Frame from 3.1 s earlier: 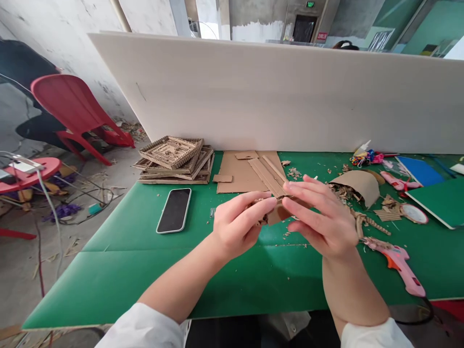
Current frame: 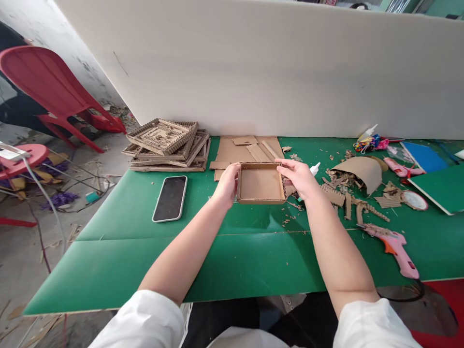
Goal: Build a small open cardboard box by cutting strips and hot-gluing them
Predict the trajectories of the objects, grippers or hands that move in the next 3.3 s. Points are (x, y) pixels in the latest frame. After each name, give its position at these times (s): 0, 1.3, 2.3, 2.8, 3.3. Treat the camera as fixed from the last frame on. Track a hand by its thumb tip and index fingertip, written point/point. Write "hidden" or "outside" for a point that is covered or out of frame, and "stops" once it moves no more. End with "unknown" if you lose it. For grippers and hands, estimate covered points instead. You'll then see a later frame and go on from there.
small open cardboard box: (260, 184) (271, 184) (321, 244) (317, 235) (308, 231)
right hand: (276, 168)/(273, 160) (292, 163)/(288, 154) (383, 214)/(400, 217) (380, 206)/(369, 216) (363, 199)/(366, 205)

